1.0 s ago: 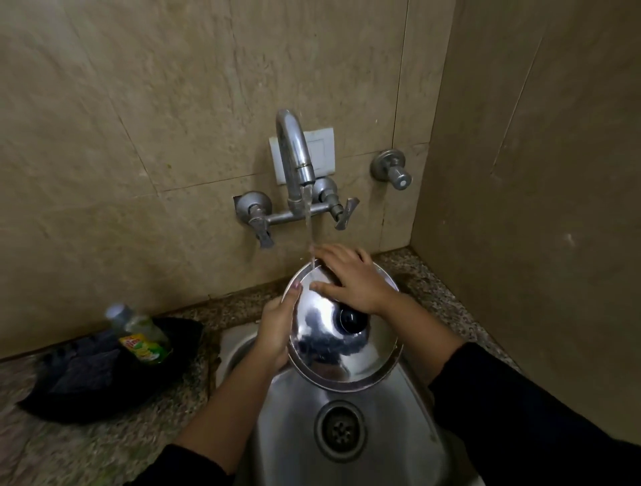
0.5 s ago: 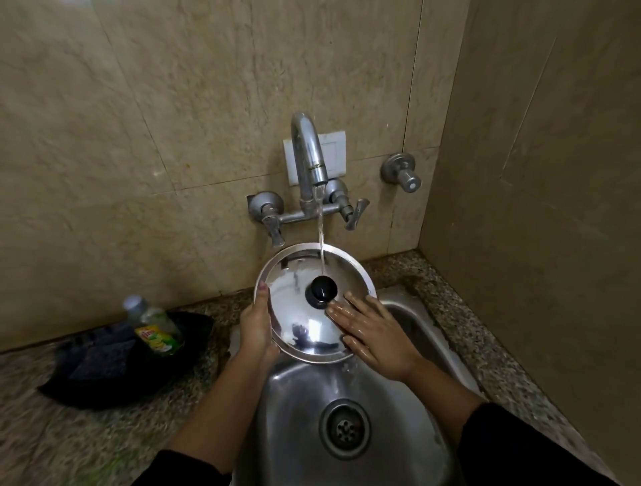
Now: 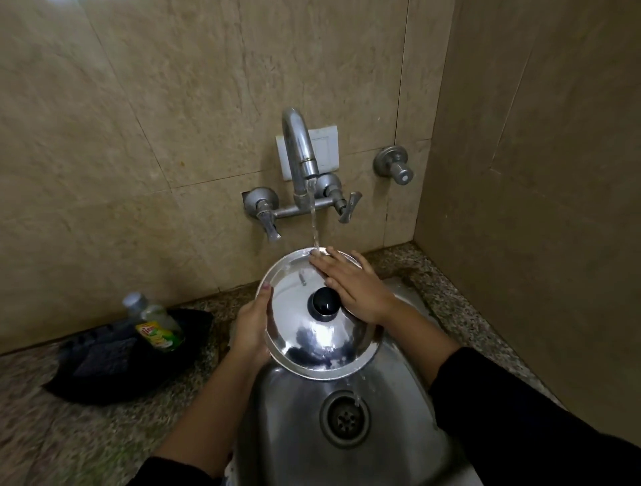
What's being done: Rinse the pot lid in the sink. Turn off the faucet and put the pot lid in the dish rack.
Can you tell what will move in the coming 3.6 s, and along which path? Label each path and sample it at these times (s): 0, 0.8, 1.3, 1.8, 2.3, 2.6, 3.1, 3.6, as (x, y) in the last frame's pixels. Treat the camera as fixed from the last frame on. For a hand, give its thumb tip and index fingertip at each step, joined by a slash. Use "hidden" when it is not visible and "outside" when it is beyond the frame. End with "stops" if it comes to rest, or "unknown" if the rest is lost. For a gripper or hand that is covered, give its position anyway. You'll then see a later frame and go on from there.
steel pot lid with black knob: (319, 313) (297, 306) (291, 314) (297, 322) (255, 316) (84, 308) outside outside
left hand: (271, 283)/(285, 294) (269, 260)/(270, 291) (250, 273)/(257, 291) (222, 306)/(239, 325) (176, 345)/(197, 340) outside outside outside
right hand: (328, 277)/(313, 255) (351, 236)/(356, 226) (343, 214)/(347, 212) (345, 306)/(341, 296) (293, 294)/(287, 286) (146, 294)/(141, 284) outside outside

